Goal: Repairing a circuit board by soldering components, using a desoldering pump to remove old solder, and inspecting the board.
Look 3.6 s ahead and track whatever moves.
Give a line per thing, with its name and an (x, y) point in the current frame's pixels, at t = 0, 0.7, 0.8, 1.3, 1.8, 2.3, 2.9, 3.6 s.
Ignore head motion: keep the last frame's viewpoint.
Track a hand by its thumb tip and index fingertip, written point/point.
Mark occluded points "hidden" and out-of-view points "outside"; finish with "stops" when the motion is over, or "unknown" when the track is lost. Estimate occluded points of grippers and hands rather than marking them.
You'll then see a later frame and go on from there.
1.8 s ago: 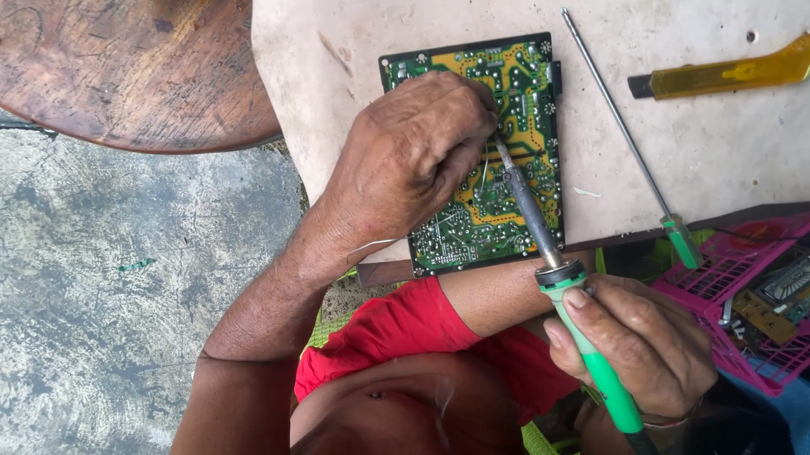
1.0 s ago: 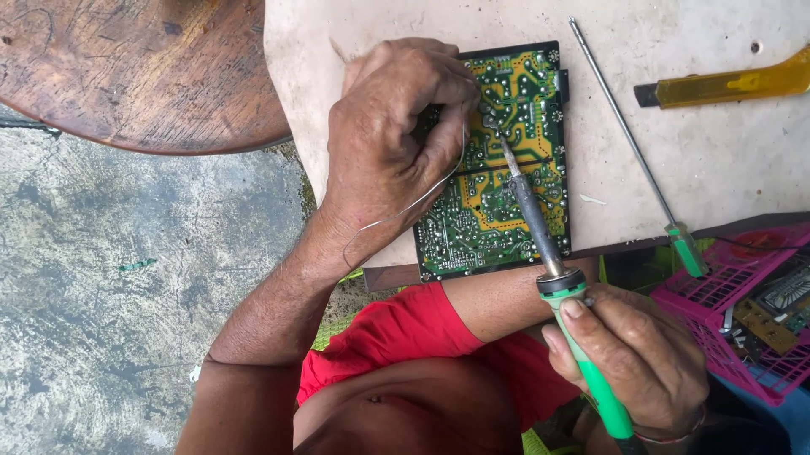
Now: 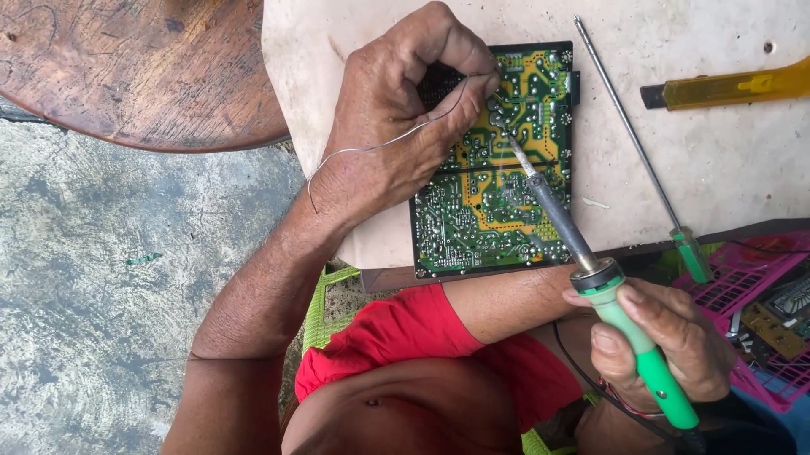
right hand: (605, 328)/(628, 297) (596, 339)/(622, 299) (595, 333)/(622, 297) (639, 322)/(643, 285) (607, 330)/(623, 300) (612, 338)/(630, 304) (620, 330)/(635, 295) (632, 316)/(647, 278)

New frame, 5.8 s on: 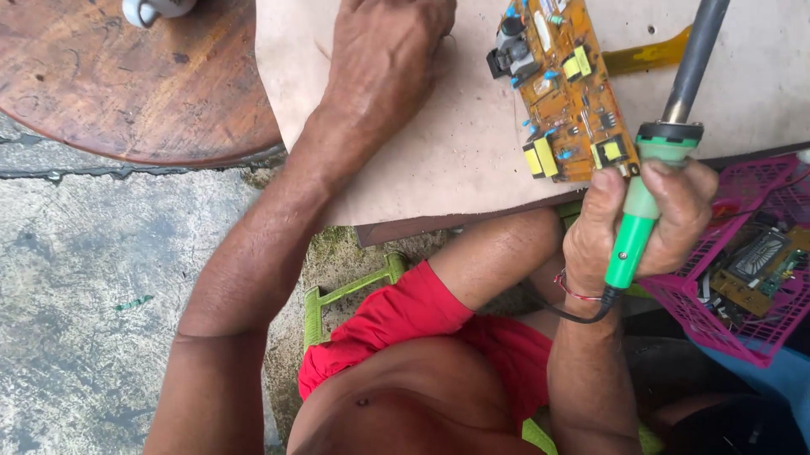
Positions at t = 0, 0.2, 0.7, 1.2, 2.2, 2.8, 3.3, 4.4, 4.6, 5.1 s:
large green and orange circuit board: (563, 86) (564, 87) (573, 85) (573, 91) (530, 102) (449, 115) (438, 144) (439, 138) (424, 140) (395, 127)
green-handled soldering iron: (668, 136) (671, 131) (676, 124) (665, 134) (592, 186) (529, 203) (578, 203) (542, 237) (570, 242) (533, 264)
left hand: (409, 44)/(422, 38) (429, 86)/(417, 61) (486, 17)/(455, 71) unknown
right hand: (613, 177)/(650, 173) (614, 172)/(655, 168) (618, 163)/(659, 159) (607, 172)/(648, 170) (536, 209)/(580, 214) (459, 234)/(525, 237) (481, 251)/(570, 237) (508, 278)/(535, 248) (482, 290)/(567, 279) (544, 329)/(546, 292)

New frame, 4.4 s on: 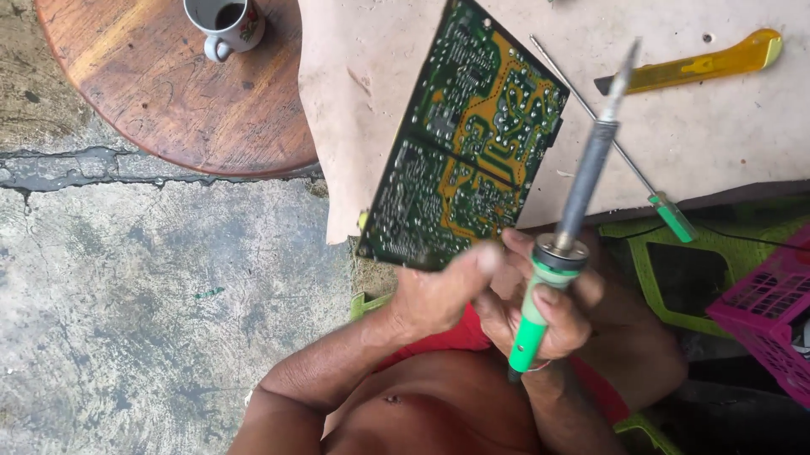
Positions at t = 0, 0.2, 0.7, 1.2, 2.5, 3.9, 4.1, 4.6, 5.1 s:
large green and orange circuit board: (461, 149) (448, 151) (417, 137) (407, 130) stops
green-handled soldering iron: (559, 253) (584, 260) (546, 281) (535, 282) (521, 269) (529, 275) (524, 271) stops
left hand: (487, 288)/(474, 237) (422, 249)/(432, 217) (387, 180)/(395, 175) (381, 169)/(379, 162) (383, 160)/(382, 131) (386, 165)/(388, 136) stops
right hand: (522, 293)/(551, 264) (491, 303)/(575, 299) (552, 349)/(557, 311) (548, 323)/(569, 293) (535, 316)/(547, 282) (545, 324)/(556, 290) (541, 321)/(554, 285) (532, 314)/(542, 279) (532, 315)/(541, 280)

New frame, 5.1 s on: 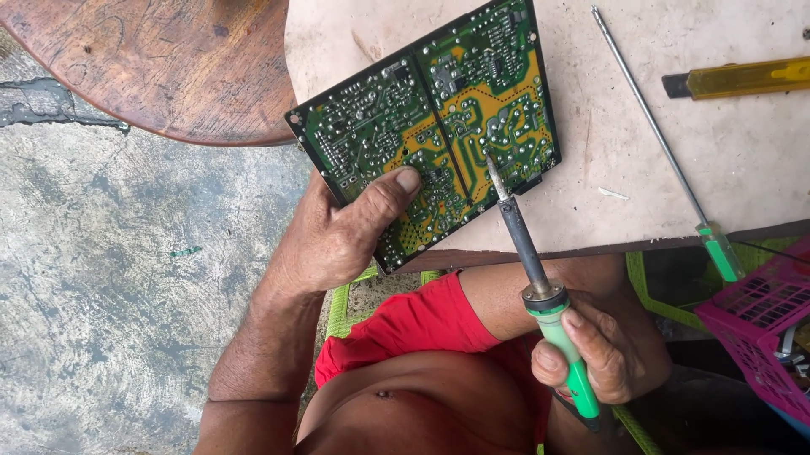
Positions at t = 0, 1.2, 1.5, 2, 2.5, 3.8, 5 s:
green-handled soldering iron: (545, 298) (570, 292) (561, 291) (568, 282) (572, 295) (539, 294) (537, 295)
left hand: (409, 174)/(416, 134) (413, 176)/(431, 145) (415, 177)/(435, 158) (415, 177)/(435, 149) (414, 176)/(432, 139) (409, 177)/(428, 144) (411, 174)/(427, 134)
right hand: (556, 358)/(569, 319) (597, 353)/(605, 308) (587, 352)/(592, 308) (594, 338)/(604, 295) (587, 346)/(599, 309) (545, 348)/(567, 314) (538, 353)/(555, 318)

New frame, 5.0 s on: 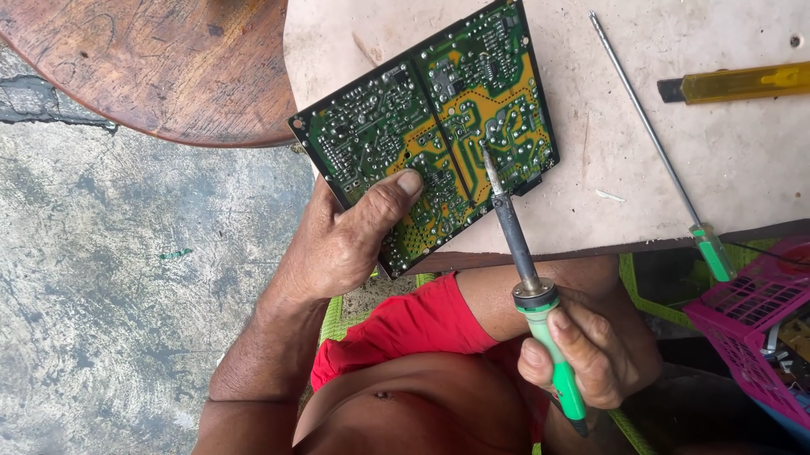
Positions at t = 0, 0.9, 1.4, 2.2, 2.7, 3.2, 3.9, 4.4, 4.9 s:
green-handled soldering iron: (535, 297) (531, 292) (530, 292) (534, 290) (534, 287) (521, 294) (499, 303) (501, 301) (521, 298)
left hand: (412, 178)/(427, 138) (411, 178)/(427, 145) (411, 178)/(427, 139) (413, 181)/(428, 146) (411, 180)/(429, 141) (416, 180)/(439, 155) (411, 186)/(428, 154) stops
right hand: (537, 354)/(554, 319) (533, 347)/(550, 313) (532, 348)/(552, 318) (537, 347)/(557, 314) (534, 343)/(556, 313) (514, 345)/(534, 318) (484, 344)/(498, 329) (488, 349)/(517, 327) (511, 342)/(548, 318)

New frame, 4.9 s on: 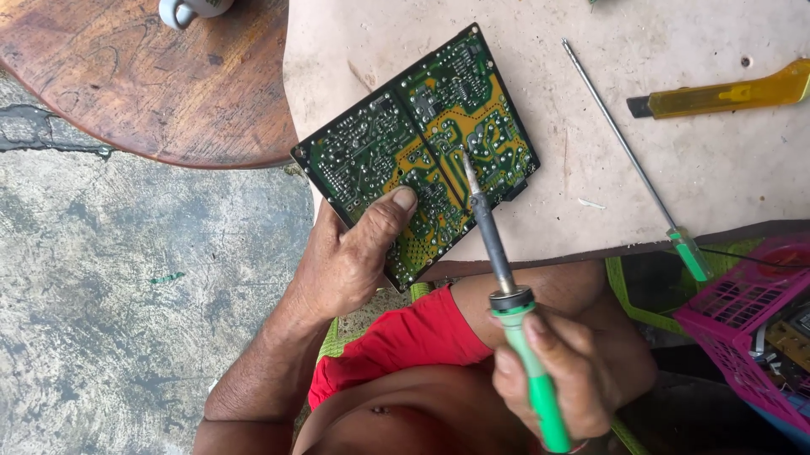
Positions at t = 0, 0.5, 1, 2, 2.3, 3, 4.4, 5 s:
large green and orange circuit board: (424, 152) (427, 149) (414, 132) (419, 139) (424, 140) (350, 78) (560, 75) (550, 92)
green-handled soldering iron: (511, 302) (583, 324) (630, 357) (716, 370) (717, 380) (729, 401) (693, 397) (690, 392)
left hand: (406, 195)/(421, 172) (403, 192)/(411, 161) (397, 165)/(353, 135) (396, 173)/(385, 150) (404, 175)/(394, 142) (330, 168)/(350, 141) (508, 132)/(500, 71) (520, 175)/(515, 96)
right hand: (504, 345)/(537, 319) (585, 376)/(613, 346) (624, 412)/(660, 386) (709, 425)/(737, 396) (705, 434)/(736, 406) outside/(750, 426) outside/(726, 426) (690, 450)/(722, 419)

